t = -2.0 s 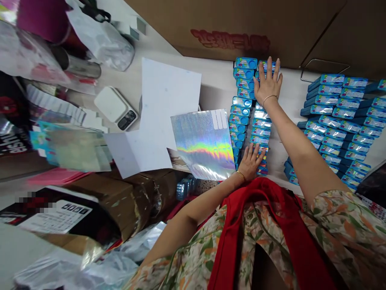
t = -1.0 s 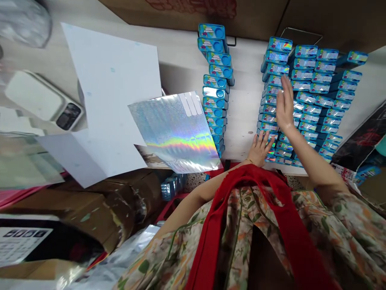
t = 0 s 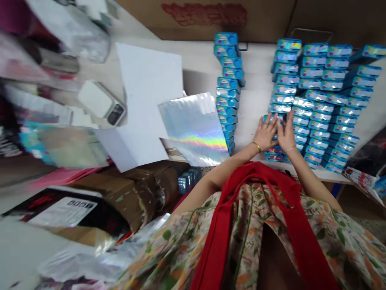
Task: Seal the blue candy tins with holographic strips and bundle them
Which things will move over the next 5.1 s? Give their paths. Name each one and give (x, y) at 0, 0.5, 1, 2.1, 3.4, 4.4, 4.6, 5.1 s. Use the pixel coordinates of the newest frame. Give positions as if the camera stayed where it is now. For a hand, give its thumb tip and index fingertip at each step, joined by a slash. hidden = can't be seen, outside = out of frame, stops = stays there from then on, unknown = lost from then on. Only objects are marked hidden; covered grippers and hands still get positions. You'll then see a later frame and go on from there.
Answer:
row of blue candy tins: (282, 101) (289, 96) stops
holographic sticker sheet: (194, 130) (198, 135) (219, 127) (227, 129) (227, 129) (221, 128) (218, 124) (222, 122)
holographic strip: hidden hidden (220, 92) (220, 74) (227, 36) (223, 33) stops
holographic strip: hidden hidden hidden hidden hidden (221, 94) (215, 90) (226, 68)
left hand: (280, 139)/(279, 120) (197, 97)/(196, 98) (219, 84)/(221, 88) (215, 70)/(212, 80) (220, 35)/(208, 34) (221, 98)/(223, 99) (216, 89)/(215, 95) (223, 67)/(216, 74)
right hand: (278, 123)/(290, 107) (218, 103)/(217, 91) (221, 80)/(227, 88) (231, 74)/(234, 87) (242, 39)/(244, 41) (226, 89)/(226, 90) (224, 86)/(225, 86) (232, 64)/(237, 81)

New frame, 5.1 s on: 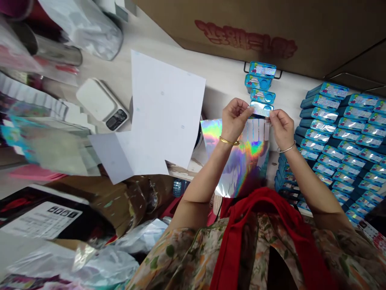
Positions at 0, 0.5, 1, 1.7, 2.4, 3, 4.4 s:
holographic strip: (261, 110) (268, 98) (265, 97) stops
holographic strip: hidden hidden hidden hidden (243, 126) (243, 127) (227, 135)
left hand: (256, 104)/(247, 110) (259, 93)/(256, 94) (258, 94)/(243, 79) (239, 119)/(240, 119) (240, 120)/(243, 119) (241, 123)/(242, 122) (219, 130)/(215, 133)
right hand: (271, 110)/(268, 120) (276, 95)/(275, 106) (273, 98)/(269, 102) (247, 120)/(243, 118) (247, 118)/(244, 118) (246, 119)/(242, 116) (246, 128)/(242, 120)

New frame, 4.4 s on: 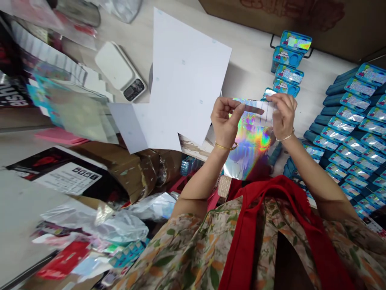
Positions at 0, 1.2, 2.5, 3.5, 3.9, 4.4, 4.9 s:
holographic sticker sheet: (250, 139) (253, 143) (249, 141) (249, 141) (249, 141) (244, 145) (246, 145)
holographic strip: (253, 109) (287, 65) (289, 57) stops
holographic strip: hidden hidden (235, 130) (288, 90) stops
left hand: (244, 104)/(237, 109) (281, 54)/(267, 40) (233, 126)/(230, 128) (284, 86)/(275, 78) (276, 85)/(269, 71) (240, 110)/(242, 109) (240, 135)/(239, 135)
right hand: (269, 107)/(263, 101) (293, 61)/(295, 70) (254, 108)/(253, 106) (298, 92)/(294, 98) (297, 103)/(298, 92) (245, 108)/(246, 112) (244, 105)/(245, 108)

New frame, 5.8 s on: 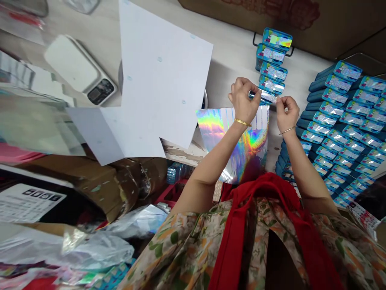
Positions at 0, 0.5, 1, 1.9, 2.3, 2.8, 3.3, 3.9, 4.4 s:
holographic sticker sheet: (238, 143) (238, 143) (234, 147) (233, 148) (235, 151) (235, 151) (235, 151) (233, 151) (242, 182)
holographic strip: hidden hidden hidden (216, 144) (259, 109) (261, 112) (262, 106) stops
left hand: (260, 89)/(258, 89) (261, 88)/(243, 72) (219, 112)/(218, 113) (206, 141)/(204, 142) (252, 101)/(245, 106) (257, 104)/(249, 108) (259, 100)/(251, 101) (240, 99)/(233, 89) (240, 140)/(235, 138)
right hand: (278, 95)/(278, 106) (275, 98)/(272, 97) (224, 110)/(226, 109) (226, 112)/(226, 107) (268, 112)/(267, 115) (269, 114)/(267, 120) (269, 106)/(267, 111) (256, 123)/(271, 105) (266, 153)/(283, 123)

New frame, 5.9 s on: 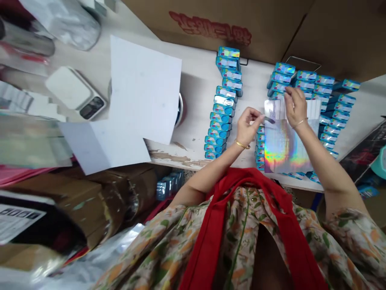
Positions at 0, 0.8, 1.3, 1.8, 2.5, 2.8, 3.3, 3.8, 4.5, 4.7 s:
holographic sticker sheet: (289, 136) (292, 132) (292, 132) (292, 132) (292, 132) (290, 133) (288, 132) (291, 130) (284, 126) (284, 126)
holographic strip: (268, 120) (229, 111) (228, 111) (228, 112) (225, 111) stops
holographic strip: hidden hidden hidden hidden hidden hidden (272, 105) (252, 116) (222, 118) (222, 117)
left hand: (265, 114)/(258, 117) (220, 107)/(218, 110) (222, 109)/(219, 110) (223, 107)/(210, 98) (233, 101)/(225, 93) (271, 103)/(268, 106) (271, 104)/(272, 106) (245, 112)/(240, 115) (218, 113)/(215, 118) (219, 114)/(215, 118)
right hand: (284, 93)/(280, 94) (235, 104)/(239, 113) (235, 107)/(239, 115) (239, 110)/(240, 107) (251, 109)/(248, 106) (275, 100)/(273, 102) (273, 94)/(272, 102) (280, 106)/(266, 102) (228, 114)/(234, 121) (228, 115)/(233, 121)

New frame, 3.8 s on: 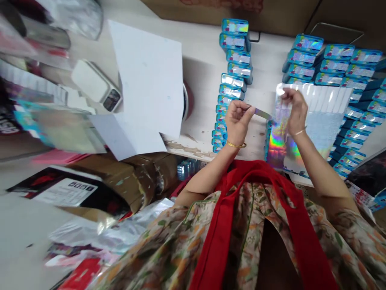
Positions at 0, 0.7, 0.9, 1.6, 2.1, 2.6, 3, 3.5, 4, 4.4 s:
holographic sticker sheet: (308, 129) (300, 123) (300, 123) (300, 123) (306, 129) (306, 127) (306, 130) (304, 122) stops
holographic strip: (261, 113) (229, 111) stops
holographic strip: hidden hidden hidden hidden hidden (281, 93) (277, 105) (236, 140) (230, 123) (231, 118)
left hand: (253, 106)/(248, 109) (225, 104)/(222, 110) (226, 105)/(223, 110) (229, 98)/(221, 87) (283, 88)/(284, 91) (282, 92)/(283, 92) (282, 104)/(274, 105) (229, 134)/(225, 138) (224, 117)/(219, 122) (224, 113)/(220, 118)
right hand: (297, 99)/(280, 92) (236, 106)/(242, 113) (236, 106)/(242, 113) (251, 104)/(253, 96) (285, 83)/(282, 85) (283, 81)/(283, 84) (286, 79)/(284, 80) (241, 138)/(245, 139) (232, 122)/(240, 124) (235, 116)/(241, 109)

